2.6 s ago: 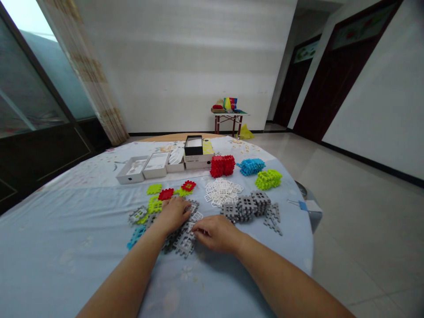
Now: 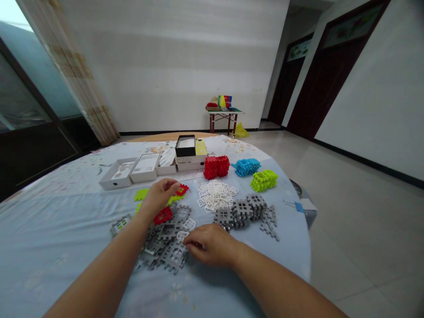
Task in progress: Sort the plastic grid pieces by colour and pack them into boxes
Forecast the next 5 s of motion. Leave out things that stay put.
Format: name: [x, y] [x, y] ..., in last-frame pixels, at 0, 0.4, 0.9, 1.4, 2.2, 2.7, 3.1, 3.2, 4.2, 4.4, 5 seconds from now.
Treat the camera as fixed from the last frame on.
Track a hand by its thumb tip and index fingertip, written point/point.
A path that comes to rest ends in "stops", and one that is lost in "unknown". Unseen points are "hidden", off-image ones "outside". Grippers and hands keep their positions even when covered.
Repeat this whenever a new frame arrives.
grey grid piece: hidden [179, 220] [179, 220] [181, 226] [216, 204] [223, 215] [223, 216] [222, 216] [224, 219] stops
left hand: [181, 184]/[179, 185] [134, 203]/[135, 201] [134, 208]/[138, 205] [135, 208]/[139, 206] [135, 207]/[138, 205] [135, 207]/[138, 205] [135, 208]/[138, 205] [135, 208]/[138, 205] [135, 206]/[138, 204] [145, 205]/[147, 202] [167, 209]/[169, 207]
right hand: [189, 248]/[183, 248] [190, 232]/[185, 230] [188, 210]/[189, 209] [189, 232]/[187, 228] [219, 215]/[210, 195] [224, 223]/[215, 204] [228, 227]/[217, 209] [229, 228]/[217, 211] [196, 240]/[191, 226] [189, 252]/[190, 252] [171, 247]/[175, 234]

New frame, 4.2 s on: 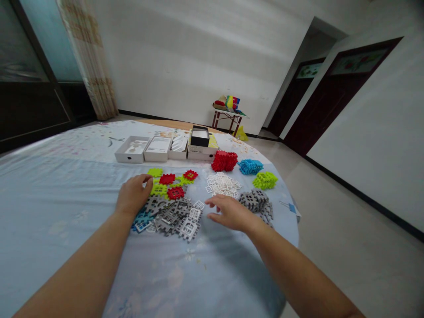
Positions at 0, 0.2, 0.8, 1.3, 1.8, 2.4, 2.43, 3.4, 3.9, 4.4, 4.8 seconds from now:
white square frame piece: [199, 206] [199, 206] [199, 206] [199, 206] [200, 205] [198, 205] [198, 205] [218, 166] hidden hidden hidden
left hand: [153, 180]/[153, 179] [163, 180]/[163, 179] [184, 186]/[184, 186] [202, 202]/[200, 198] [200, 209]/[199, 201] [198, 205]/[199, 204] [198, 205]/[199, 204] [226, 168]/[216, 166] [162, 177]/[161, 176] [154, 180]/[155, 178] [148, 180]/[149, 179]
right hand: [209, 216]/[205, 205] [202, 225]/[201, 226] [184, 219]/[187, 210] [200, 223]/[200, 223] [198, 230]/[195, 228] [198, 231]/[194, 226] [198, 231]/[194, 226] [198, 232]/[194, 228] [196, 219]/[191, 214] [188, 217]/[178, 209] [185, 221]/[179, 213]

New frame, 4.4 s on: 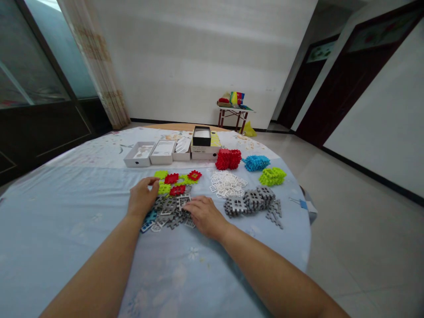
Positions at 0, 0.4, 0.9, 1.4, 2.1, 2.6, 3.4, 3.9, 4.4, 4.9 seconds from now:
grey grid piece: [185, 204] [187, 211] [233, 203] [237, 204] [230, 202] hidden hidden hidden hidden hidden
grey grid piece: hidden hidden [190, 213] [190, 213] [190, 213] [189, 215] [194, 206] [232, 196] [233, 199] [234, 203]
left hand: [158, 182]/[159, 181] [153, 182]/[155, 181] [152, 183]/[153, 181] [153, 183]/[154, 181] [152, 182]/[154, 181] [150, 183]/[153, 181] stops
right hand: [192, 217]/[182, 209] [189, 220]/[182, 213] [232, 207]/[226, 203] [238, 214]/[230, 195] [225, 212]/[217, 191] [191, 226]/[189, 221] [191, 216]/[189, 198] [235, 206]/[228, 190] [217, 207]/[211, 197] [188, 231]/[188, 222]

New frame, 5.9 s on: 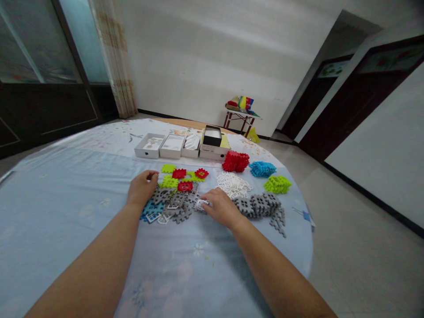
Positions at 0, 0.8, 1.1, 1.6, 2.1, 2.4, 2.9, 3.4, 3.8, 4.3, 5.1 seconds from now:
white square frame piece: [201, 204] [201, 204] [201, 203] [201, 203] [207, 197] hidden hidden hidden hidden hidden hidden
solid grey tile piece: hidden hidden hidden hidden [197, 195] [198, 197] [198, 201] [237, 194] [244, 202] stops
left hand: [156, 176]/[158, 175] [157, 177]/[160, 176] [157, 177]/[160, 176] [158, 176]/[160, 175] [158, 175]/[161, 175] [158, 176]/[161, 175] [158, 176]/[161, 175] [160, 175]/[161, 174] [161, 175]/[162, 173] [168, 173]/[169, 171] [196, 201]/[192, 199]
right hand: [202, 206]/[199, 201] [201, 209]/[198, 202] [202, 200]/[200, 200] [202, 211]/[203, 193] [214, 207]/[200, 187] [205, 205]/[197, 189] [195, 209]/[196, 192] [245, 202]/[238, 183] [251, 209]/[242, 190] [239, 211]/[231, 189] [202, 223]/[198, 219]

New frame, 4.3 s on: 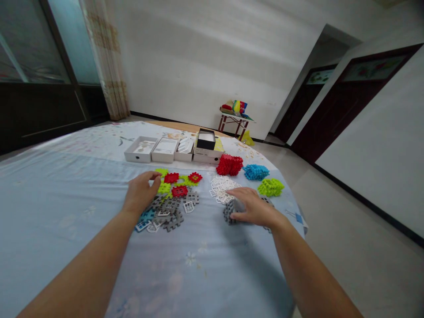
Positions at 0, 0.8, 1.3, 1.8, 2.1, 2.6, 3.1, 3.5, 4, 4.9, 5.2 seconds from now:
white square frame piece: [188, 208] [189, 207] [199, 180] hidden hidden hidden hidden hidden hidden hidden hidden
grey grid piece: [193, 199] [193, 199] [193, 199] [193, 198] [192, 197] [237, 198] [240, 203] hidden hidden hidden hidden
left hand: [160, 178]/[161, 176] [189, 207]/[185, 205] [206, 183]/[197, 186] [199, 196]/[198, 187] [191, 206]/[192, 193] [238, 209]/[235, 193] [238, 199]/[232, 184] [164, 173]/[160, 171] [156, 180]/[154, 179] [146, 178]/[150, 179] [146, 179]/[151, 179]
right hand: [232, 216]/[225, 194] [195, 230]/[191, 225] stops

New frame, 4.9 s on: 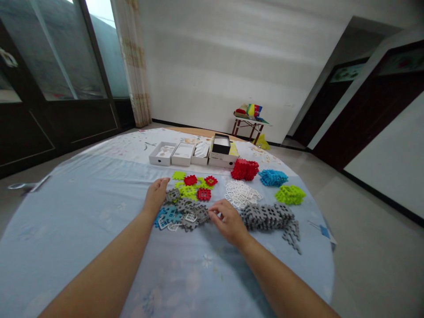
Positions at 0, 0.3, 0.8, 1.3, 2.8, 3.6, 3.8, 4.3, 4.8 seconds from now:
grey round-centred grid piece: [203, 214] [206, 218] [211, 211] [212, 215] [283, 208] hidden hidden hidden hidden
grey grid piece: hidden hidden hidden hidden hidden hidden [197, 209] [200, 205] [209, 218]
right hand: [211, 214]/[208, 213] [204, 225]/[202, 213] [213, 214]/[212, 199] [210, 224]/[209, 205] [287, 222]/[272, 194] [231, 215]/[225, 198] [204, 217]/[200, 203] [202, 206]/[198, 203] [218, 223]/[214, 215]

